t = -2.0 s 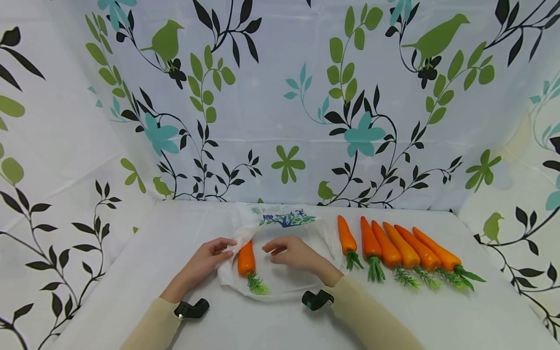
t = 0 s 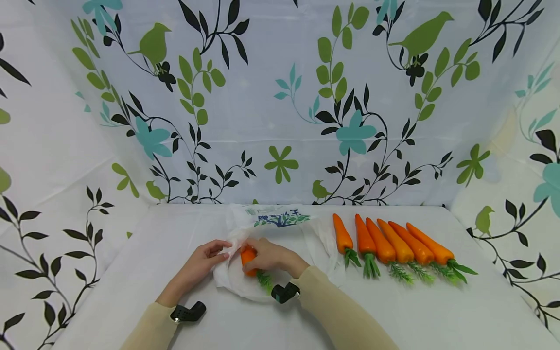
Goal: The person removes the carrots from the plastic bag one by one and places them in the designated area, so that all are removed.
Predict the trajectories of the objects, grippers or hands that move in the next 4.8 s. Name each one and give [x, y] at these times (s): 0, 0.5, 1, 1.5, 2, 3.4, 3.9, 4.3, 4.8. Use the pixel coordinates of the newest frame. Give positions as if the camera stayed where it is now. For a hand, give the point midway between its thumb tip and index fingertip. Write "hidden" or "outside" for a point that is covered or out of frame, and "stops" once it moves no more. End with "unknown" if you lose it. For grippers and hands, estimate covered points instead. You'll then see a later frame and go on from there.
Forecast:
orange toy carrot with feathery green leaves: [249, 260] [254, 259] [258, 257] [268, 254] [285, 250] [363, 243] [396, 238] [407, 239] [424, 235]
right hand: [238, 261] [241, 260] [249, 256] [260, 254] [278, 252] [357, 247] [387, 241] [396, 240] [414, 236]

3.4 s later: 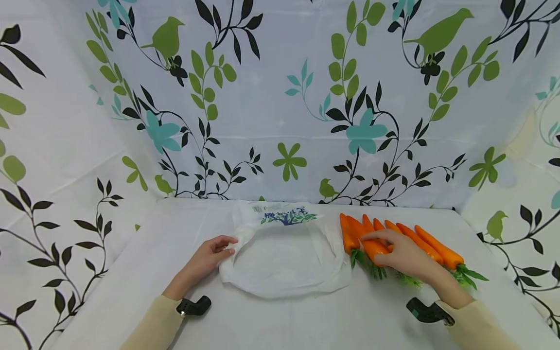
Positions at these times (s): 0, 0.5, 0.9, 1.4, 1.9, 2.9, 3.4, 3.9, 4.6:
orange toy carrot with feathery green leaves: [371, 244] [405, 240] [417, 241] [435, 238] [455, 239] [474, 245] [464, 247] [455, 249] [454, 249]
right hand: [364, 248] [395, 242] [405, 242] [423, 239] [442, 238] [469, 242] unknown

